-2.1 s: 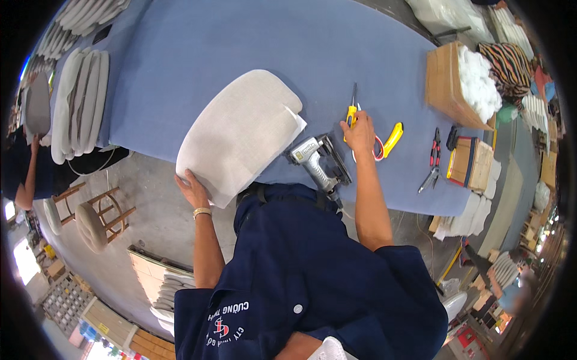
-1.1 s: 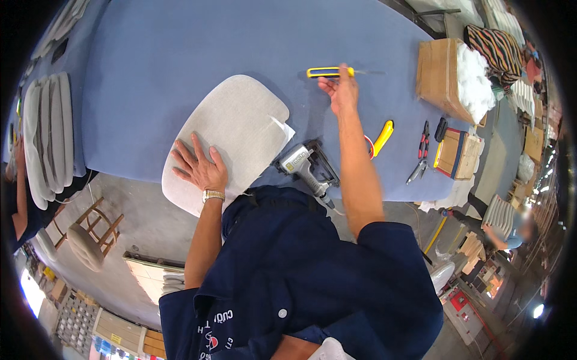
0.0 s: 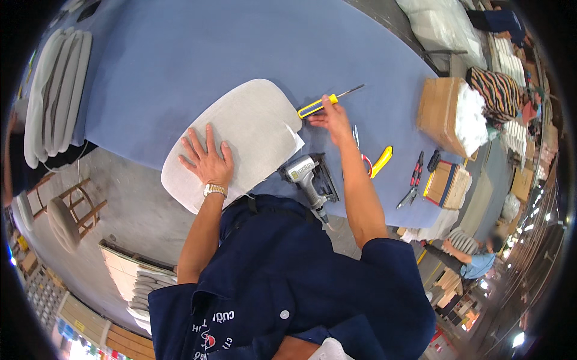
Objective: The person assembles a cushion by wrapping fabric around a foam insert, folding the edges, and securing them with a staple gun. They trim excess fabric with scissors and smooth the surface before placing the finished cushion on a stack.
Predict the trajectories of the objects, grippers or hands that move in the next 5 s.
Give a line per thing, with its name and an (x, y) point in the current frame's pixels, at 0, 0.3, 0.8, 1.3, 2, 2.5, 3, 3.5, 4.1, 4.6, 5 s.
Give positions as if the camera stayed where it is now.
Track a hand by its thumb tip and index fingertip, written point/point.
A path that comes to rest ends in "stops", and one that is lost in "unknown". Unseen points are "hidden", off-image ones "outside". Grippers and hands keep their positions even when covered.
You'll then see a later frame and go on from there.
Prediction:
grey fabric-covered cushion: (234, 142) (233, 143) (231, 145) (239, 130) (219, 121) (217, 122) (207, 130) (208, 132) (210, 132) (207, 131) (203, 129)
yellow-handled screwdriver: (326, 103) (307, 78) (332, 111) (337, 118) stops
left hand: (224, 144)/(208, 125) (225, 144)/(211, 126) (181, 195)/(173, 197) (198, 188)/(199, 172) (195, 177)/(212, 171) (195, 179)/(212, 172) (195, 201)/(192, 191) (213, 200)/(190, 195) (212, 203)/(194, 193) (205, 202)/(189, 190) (202, 199)/(185, 188)
right hand: (327, 93)/(319, 100) (307, 72)/(301, 81) (326, 114)/(328, 108) (307, 56)/(301, 43) (216, 192)/(209, 178) (211, 199)/(208, 192) (208, 192)/(210, 191) (215, 199)/(216, 197) (216, 202)/(216, 201) (208, 198)/(207, 195) (188, 191)/(191, 186)

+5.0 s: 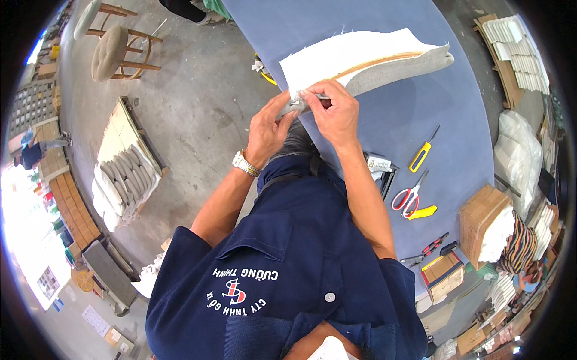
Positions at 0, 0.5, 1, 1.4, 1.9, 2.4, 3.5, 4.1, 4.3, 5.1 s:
grey fabric-covered cushion: (361, 65) (381, 46) (435, 93) (438, 88) (399, 62) (383, 51) (396, 65) (391, 68) (393, 69) (396, 72)
red and white scissors: (411, 195) (411, 195) (411, 195) (409, 190) (416, 182) (390, 143) (405, 133) (405, 134) (402, 134) (408, 135)
left hand: (297, 112)/(292, 91) (287, 40)/(315, 6) outside (443, 67)/(463, 5) (373, 12)/outside outside (365, 44)/(368, 29) (358, 44)/(357, 41) (361, 46)/(361, 43) (357, 43)/(363, 36)
right hand: (304, 92)/(309, 91) (338, 69)/(343, 71) (412, 81)/(413, 73) (399, 193)/(413, 193) (403, 188)/(417, 182) (357, 145)/(361, 106) (376, 132)/(366, 109) (371, 138)/(366, 109) (361, 133)/(370, 111) (378, 132)/(370, 119)

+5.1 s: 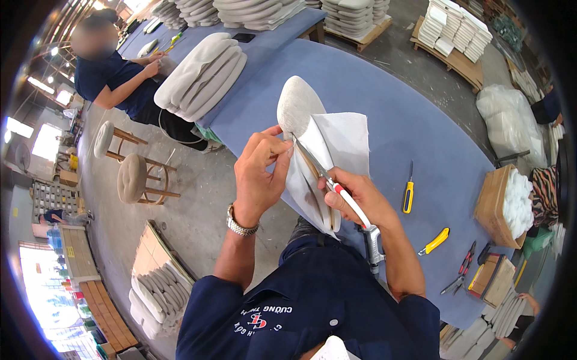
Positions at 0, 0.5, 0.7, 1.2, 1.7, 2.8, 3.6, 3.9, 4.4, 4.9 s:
grey fabric-covered cushion: (317, 153) (315, 155) (317, 155) (318, 153) (320, 151) (321, 152) (323, 155) (323, 153) (330, 152) (335, 154)
red and white scissors: (336, 187) (335, 191) (335, 192) (336, 191) (336, 191) (340, 186) (339, 193) (337, 192) (340, 193) (345, 198)
left hand: (288, 149)/(287, 144) (284, 157)/(283, 153) (289, 157)/(288, 154) (285, 156)/(285, 147) (290, 153)/(291, 146) (292, 148)/(289, 142) (297, 156)/(294, 149) (297, 154)/(294, 149) (304, 155)/(299, 151) (310, 163)/(303, 157)

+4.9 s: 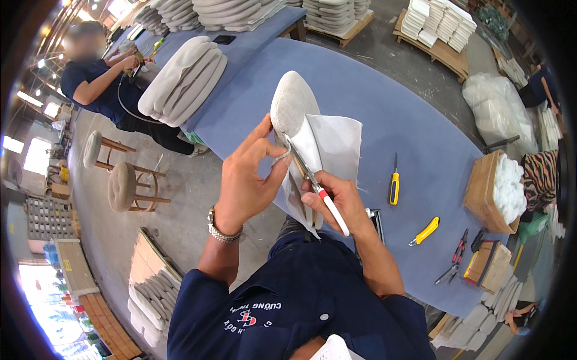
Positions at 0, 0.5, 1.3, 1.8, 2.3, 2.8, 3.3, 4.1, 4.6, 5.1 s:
grey fabric-covered cushion: (310, 149) (304, 150) (287, 163) (329, 148) (330, 153) (330, 148) (323, 152) (320, 150) stops
red and white scissors: (321, 192) (360, 200) (420, 221) stops
silver and black pneumatic staple gun: (372, 227) (372, 227) (372, 227) (372, 227) (372, 227) (372, 227) (372, 227) (355, 225) (370, 221) (301, 195)
left hand: (286, 159)/(278, 154) (256, 72)/(272, 91) (244, 182)/(237, 154) (296, 196)/(286, 184) (293, 200)/(285, 185) (292, 188)/(281, 179) (294, 192)/(286, 182) (291, 187)/(283, 179) (293, 187)/(284, 177) (289, 189)/(283, 177)
right hand: (299, 198)/(306, 192) (344, 201)/(350, 181) (366, 171)/(345, 178) (379, 116)/(384, 105) (297, 203)/(296, 196) (296, 193)/(295, 190) (308, 187)/(306, 188) (364, 215)/(370, 211) (367, 234)/(380, 224) (305, 208)/(312, 198)

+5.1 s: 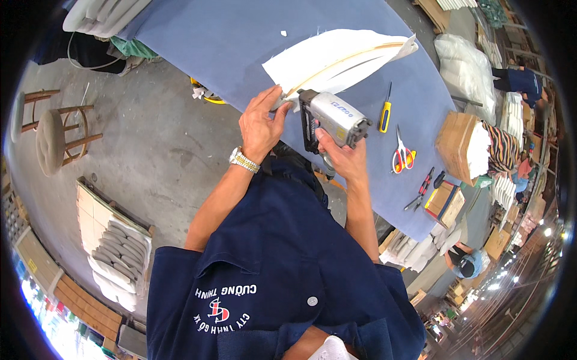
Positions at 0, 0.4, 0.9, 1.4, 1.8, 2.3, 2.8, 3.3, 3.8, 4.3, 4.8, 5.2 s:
grey fabric-covered cushion: (335, 63) (336, 61) (336, 67) (335, 71) (341, 74) (343, 83) (346, 93) (343, 105) (342, 103) (339, 109) (336, 109) (345, 104)
silver and black pneumatic staple gun: (330, 121) (318, 118) (313, 123) (315, 131) (330, 142) (364, 149) (365, 155) stops
left hand: (288, 105)/(280, 89) (283, 105)/(280, 87) (283, 118)/(282, 94) (283, 122)/(284, 99) (295, 123)/(285, 96) (292, 128)/(278, 106) (280, 146)/(270, 121) (275, 157)/(268, 128) (288, 154)/(275, 119) (285, 154)/(300, 123) (286, 123)/(287, 128) (305, 116)/(304, 116)
right hand: (317, 132)/(321, 120) (306, 132)/(308, 117) (306, 138)/(310, 123) (306, 147)/(309, 129) (318, 152)/(325, 141) (358, 158)/(368, 146) (399, 88)/(409, 89) (394, 103)/(386, 97) (392, 105)/(383, 98) (366, 136)/(358, 137) (319, 146)/(309, 161) (370, 131)/(352, 130)

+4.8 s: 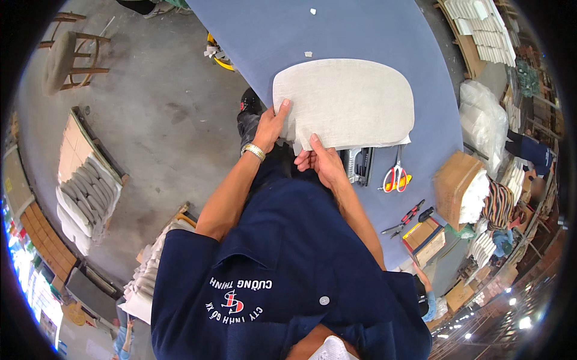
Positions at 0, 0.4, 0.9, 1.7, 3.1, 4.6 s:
grey fabric-covered cushion: (343, 103) (355, 100) (356, 63) (354, 59) (344, 47) (367, 67)
left hand: (286, 101)/(286, 109) (307, 97)/(307, 99) (313, 105)/(296, 72) (318, 106)/(309, 62) (320, 67)/(305, 34) (291, 79)/(301, 82)
right hand: (313, 134)/(298, 149) (372, 137)/(353, 130) (371, 90)/(358, 92) (364, 69)/(347, 76) (364, 61)/(345, 70) (332, 75)/(332, 99)

